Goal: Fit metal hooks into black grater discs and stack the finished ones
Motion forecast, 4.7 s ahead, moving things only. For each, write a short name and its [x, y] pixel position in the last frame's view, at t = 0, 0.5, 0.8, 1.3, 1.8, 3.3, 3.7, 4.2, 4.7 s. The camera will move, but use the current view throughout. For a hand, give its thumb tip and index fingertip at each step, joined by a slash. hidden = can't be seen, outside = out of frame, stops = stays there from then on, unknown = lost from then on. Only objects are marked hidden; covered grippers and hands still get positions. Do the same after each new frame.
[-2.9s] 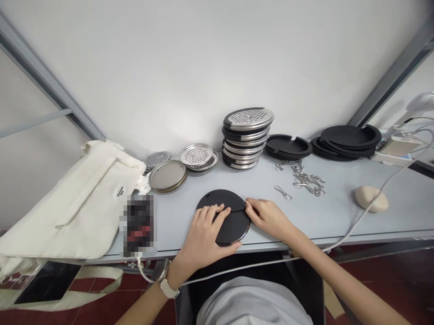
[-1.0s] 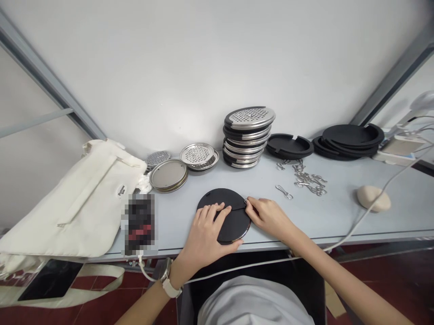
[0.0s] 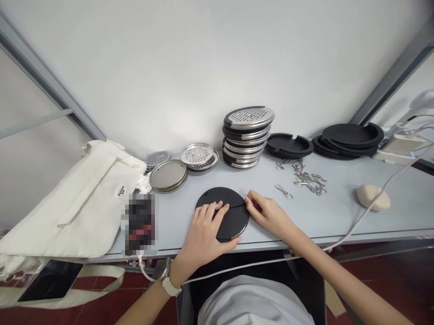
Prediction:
right hand: [246, 200]/[252, 209] [246, 201]/[252, 210] [246, 202]/[253, 211] [246, 202]/[250, 210] [246, 200]/[244, 201] [247, 207]/[243, 202] [246, 207]/[243, 202] [246, 207]/[244, 201] [247, 200]/[246, 195]

